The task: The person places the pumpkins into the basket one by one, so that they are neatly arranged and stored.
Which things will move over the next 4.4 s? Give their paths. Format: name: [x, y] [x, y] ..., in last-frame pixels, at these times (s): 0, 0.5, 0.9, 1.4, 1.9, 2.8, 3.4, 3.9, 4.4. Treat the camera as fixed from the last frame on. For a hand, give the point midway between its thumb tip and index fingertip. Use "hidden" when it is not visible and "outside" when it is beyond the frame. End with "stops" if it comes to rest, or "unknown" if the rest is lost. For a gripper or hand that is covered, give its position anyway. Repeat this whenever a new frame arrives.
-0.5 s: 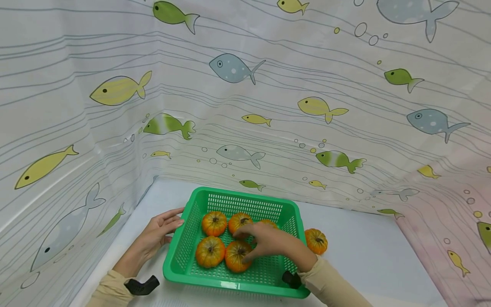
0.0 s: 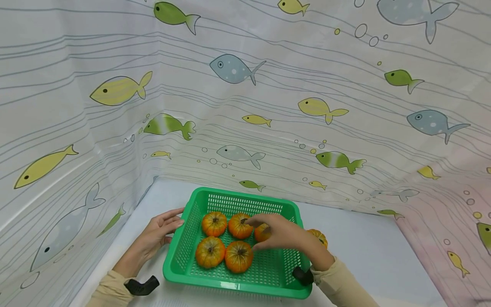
small orange pumpkin: [317, 241] [317, 241] [317, 241] [317, 241] [317, 241] [316, 243] [316, 243] [318, 239] [322, 233]
right hand: [245, 238] [261, 229] [275, 227] [295, 226] [309, 233] [309, 239] [310, 238] [312, 234] [316, 230]

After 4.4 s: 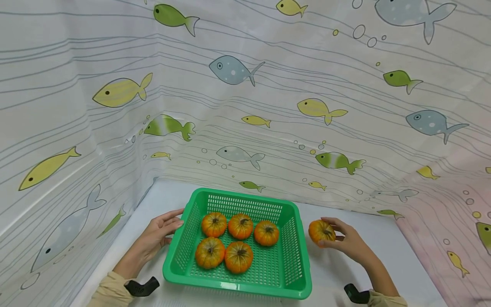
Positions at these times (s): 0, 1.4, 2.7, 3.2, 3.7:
small orange pumpkin: [321, 233] [301, 223] [269, 246] [265, 255] [263, 261]
right hand: [316, 230] [296, 223] [260, 250] [257, 259] [254, 265]

